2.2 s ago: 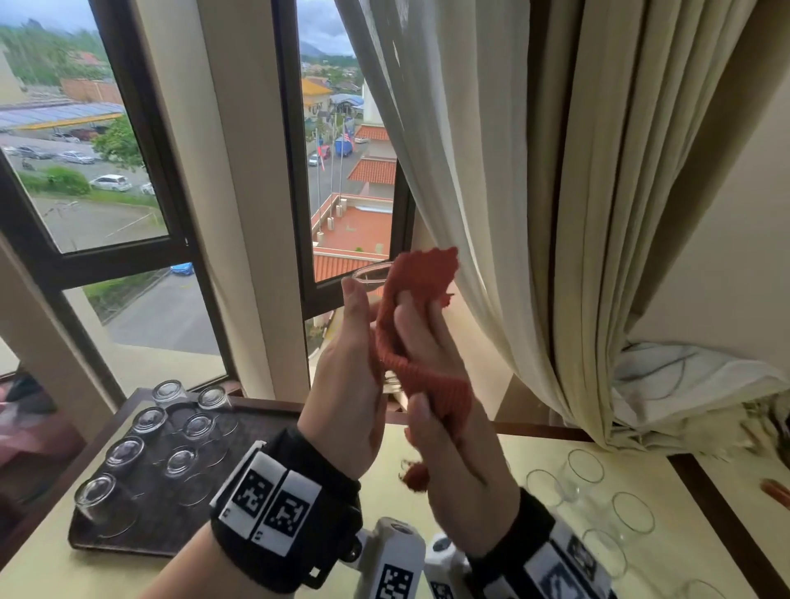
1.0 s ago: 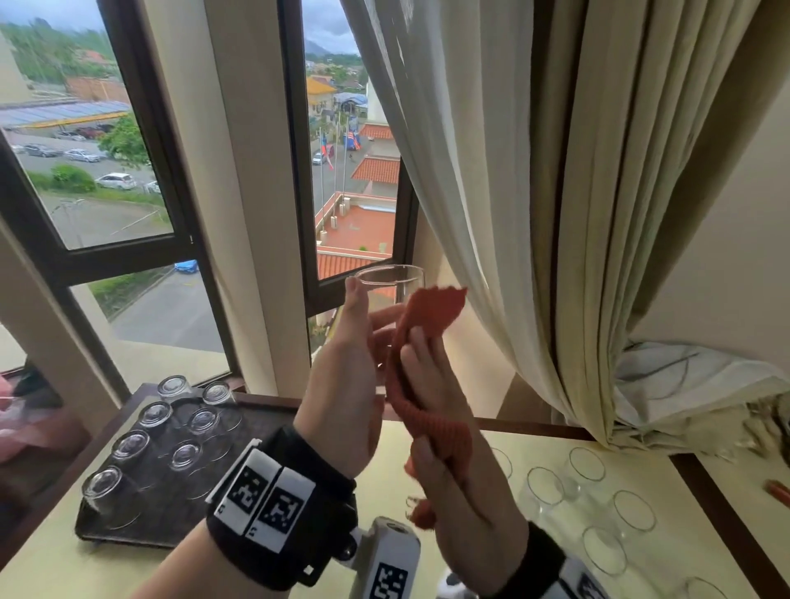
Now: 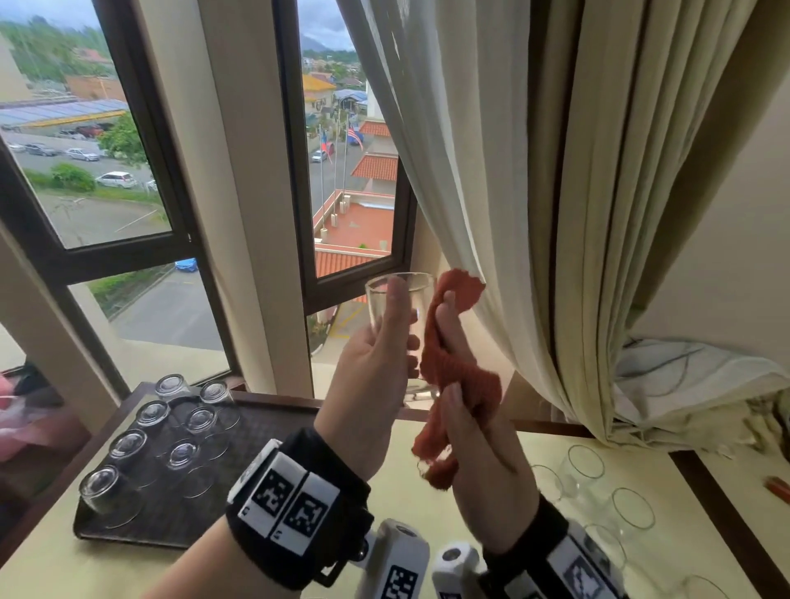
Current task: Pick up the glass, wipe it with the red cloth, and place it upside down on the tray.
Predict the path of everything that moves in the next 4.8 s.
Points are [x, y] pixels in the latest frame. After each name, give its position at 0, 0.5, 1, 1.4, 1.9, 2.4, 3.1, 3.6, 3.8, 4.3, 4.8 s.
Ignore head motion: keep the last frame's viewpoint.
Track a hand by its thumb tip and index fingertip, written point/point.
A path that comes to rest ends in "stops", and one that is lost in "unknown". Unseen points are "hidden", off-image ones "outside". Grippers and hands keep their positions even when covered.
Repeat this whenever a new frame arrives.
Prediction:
clear drinking glass: [402, 331] [446, 346] [429, 389] [425, 391] [431, 385] [438, 378] [405, 398] [367, 341] [407, 354] [384, 343] [400, 339]
red cloth: [452, 373] [453, 431] [457, 416] [479, 386] [490, 394] [457, 428] [487, 402] [422, 378] [414, 378] [412, 397] [429, 391]
left hand: [393, 282]/[431, 324] [475, 367]/[433, 325] [447, 419]/[414, 359] [444, 410]/[408, 363] [439, 399]/[401, 353] [443, 389]/[409, 353] [414, 397]/[431, 398] [367, 333]/[405, 343] [414, 382]/[425, 368] [388, 351]/[399, 358] [393, 342]/[410, 347]
right hand: [450, 396]/[438, 328] [500, 379]/[452, 361] [484, 349]/[437, 354] [481, 360]/[451, 338] [489, 375]/[491, 325] [501, 371]/[459, 366] [504, 362]/[488, 365] [390, 432]/[383, 382] [385, 448]/[386, 431] [411, 455]/[395, 422] [394, 461]/[389, 440]

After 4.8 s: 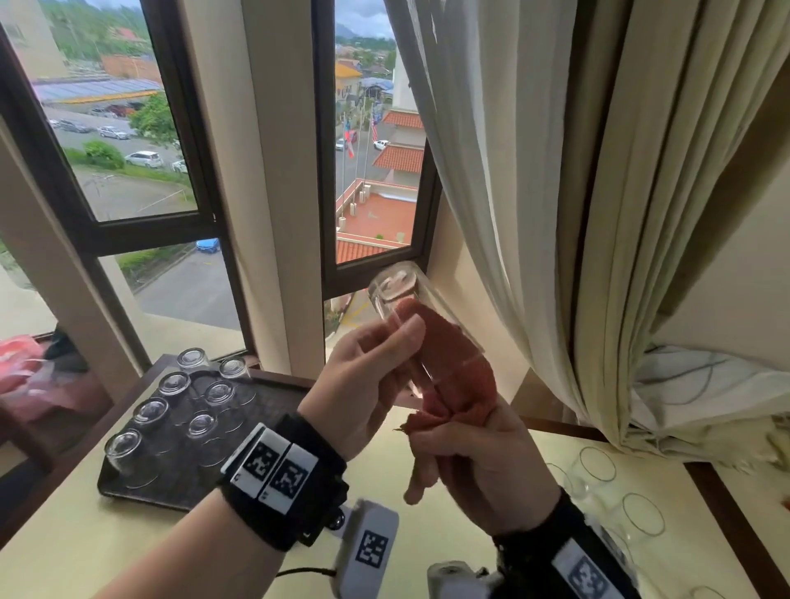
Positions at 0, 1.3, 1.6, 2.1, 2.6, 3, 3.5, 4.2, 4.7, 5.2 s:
clear drinking glass: [423, 324] [425, 349] [440, 366] [447, 351] [422, 332] [440, 363] [356, 431] [192, 470] [187, 475] [186, 475]
red cloth: [451, 377] [455, 381] [452, 388] [450, 367] [444, 374] [473, 397] [436, 454] [297, 478] [285, 493] [320, 498]
left hand: [417, 325]/[433, 332] [413, 312]/[431, 331] [433, 341]/[443, 341] [443, 331]/[442, 319] [413, 309]/[420, 301] [440, 344]/[425, 323] [373, 454]/[322, 405] [209, 465]/[170, 446] [200, 475]/[169, 454] [208, 469]/[160, 446]
right hand: [412, 441]/[407, 421] [439, 405]/[426, 381] [412, 443]/[408, 383] [444, 410]/[435, 417] [450, 438]/[446, 437] [461, 420]/[424, 367] [411, 449]/[405, 448] [291, 474]/[287, 474] [280, 484]/[275, 505] [319, 484]/[314, 496]

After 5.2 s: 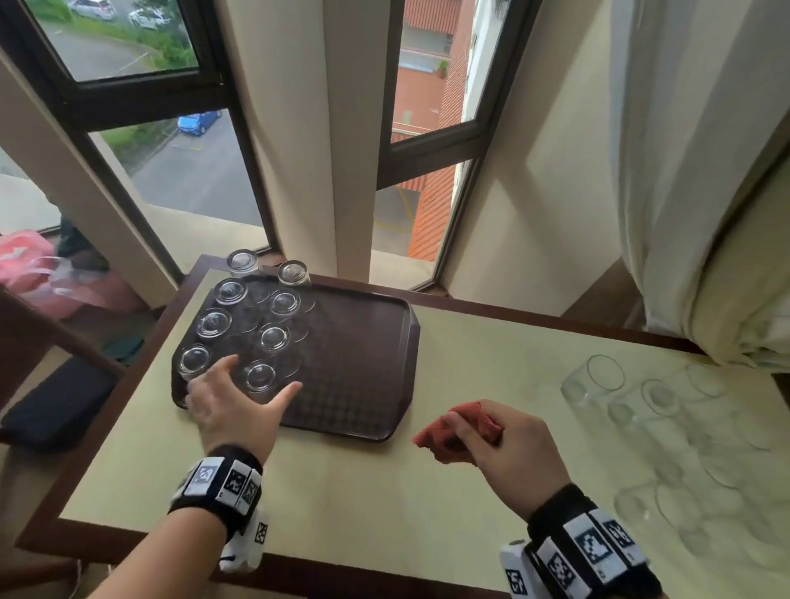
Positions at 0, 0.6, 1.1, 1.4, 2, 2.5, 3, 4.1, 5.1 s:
red cloth: [457, 431] outside outside outside outside outside outside outside outside
clear drinking glass: [650, 506] [650, 506] [657, 502] [660, 474] [726, 380] [780, 257] outside outside outside
left hand: [298, 387]/[240, 363] [641, 511]/[615, 454] [697, 536]/[664, 475] [720, 513]/[664, 448] outside/[716, 332] outside outside outside outside
right hand: [452, 416]/[449, 429] outside outside outside outside outside outside outside outside

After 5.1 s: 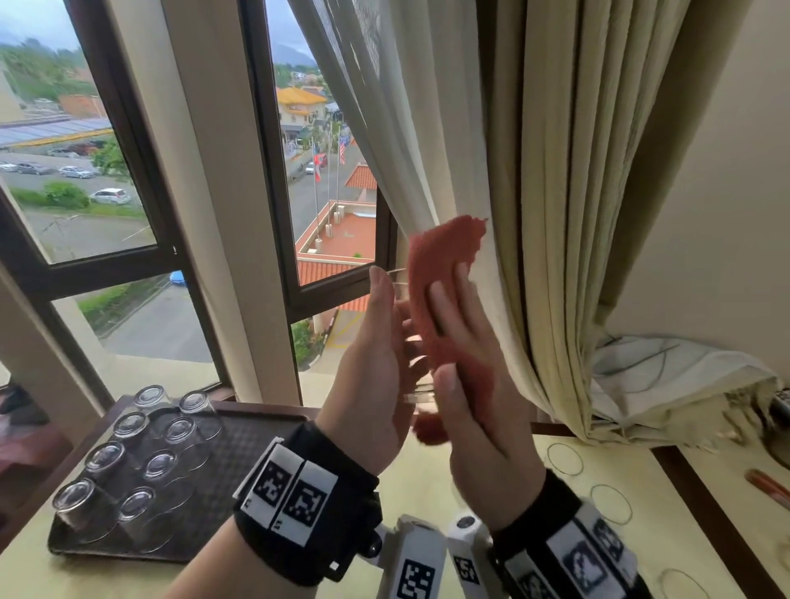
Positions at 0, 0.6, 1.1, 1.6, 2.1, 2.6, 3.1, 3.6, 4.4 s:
red cloth: [444, 315] [447, 305] [454, 299] [457, 321] [473, 324] [479, 329] [462, 352] [445, 377] [475, 328]
clear drinking glass: [411, 336] [410, 330] [410, 325] [412, 328] [429, 332] [433, 333] [423, 328] [411, 325] [428, 326]
left hand: [377, 271]/[446, 305] [371, 272]/[439, 304] [364, 267]/[434, 304] [367, 263]/[441, 310] [408, 272]/[442, 309] [393, 280]/[452, 315] [381, 277]/[445, 314] [423, 271]/[415, 301] [385, 272]/[450, 306]
right hand: [445, 362]/[442, 289] [445, 360]/[443, 284] [444, 330]/[422, 279] [451, 340]/[444, 278] [467, 331]/[455, 286] [475, 335]/[471, 280] [468, 353]/[463, 292] [456, 388]/[454, 322] [467, 343]/[457, 275]

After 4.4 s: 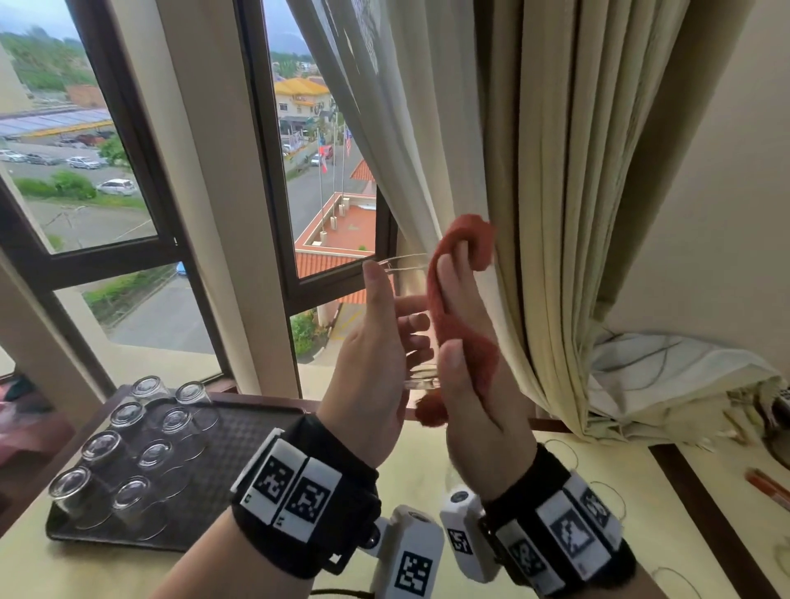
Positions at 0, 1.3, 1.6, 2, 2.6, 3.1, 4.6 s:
red cloth: [457, 324] [423, 376] [454, 316] [444, 358] [448, 342] [438, 373] [475, 391]
clear drinking glass: [412, 321] [390, 317] [407, 325] [400, 334] [411, 323] [402, 325] [435, 366]
left hand: [368, 265]/[437, 301] [351, 268]/[417, 308] [368, 282]/[444, 315] [362, 287]/[426, 330] [385, 274]/[425, 314] [354, 282]/[428, 323] [451, 394]/[406, 330]
right hand: [447, 339]/[440, 269] [424, 408]/[417, 332] [448, 320]/[431, 261] [446, 358]/[440, 297] [452, 327]/[440, 278] [446, 360]/[430, 308] [494, 317]/[448, 337]

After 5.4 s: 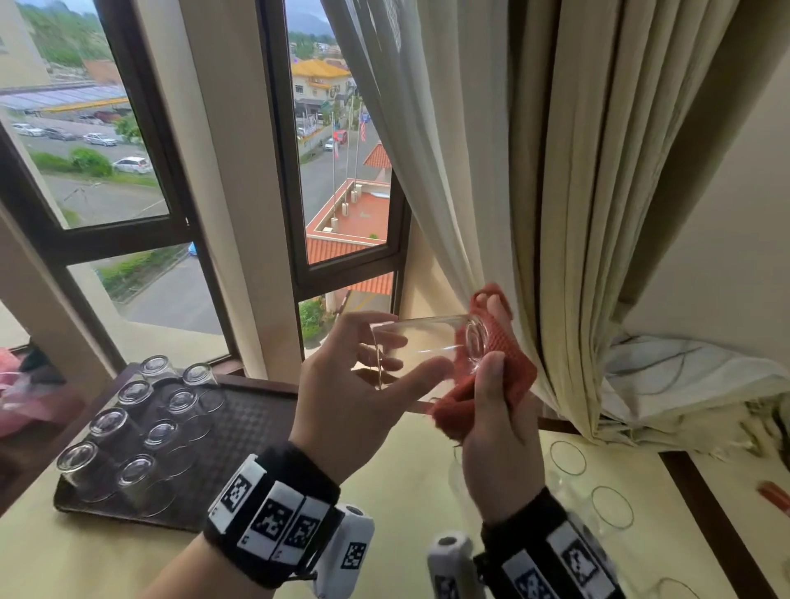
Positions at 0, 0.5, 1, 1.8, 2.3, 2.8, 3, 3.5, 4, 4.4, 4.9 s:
red cloth: [488, 371] [469, 386] [489, 363] [402, 366] [389, 366] [379, 362] [391, 365] [446, 382] [413, 398] [414, 396] [401, 392]
clear drinking glass: [428, 354] [428, 353] [407, 365] [408, 332] [370, 317] [364, 313] [394, 341] [397, 344] [399, 353] [396, 349] [387, 364]
left hand: [444, 370]/[397, 321] [443, 363]/[403, 337] [418, 361]/[423, 370] [408, 330]/[434, 350] [376, 321]/[395, 333] [369, 312]/[385, 324] [401, 341]/[412, 355] [403, 347]/[414, 351] [369, 313]/[385, 337] [363, 307]/[393, 309] [361, 325]/[380, 320]
right hand: [494, 348]/[484, 308] [493, 344]/[477, 320] [501, 330]/[506, 306] [387, 432]/[381, 418] [407, 426]/[379, 420] [400, 407]/[355, 380] [375, 416]/[361, 384] [422, 358]/[421, 393] [417, 413]/[393, 380] [359, 457]/[362, 465] [359, 457]/[344, 411]

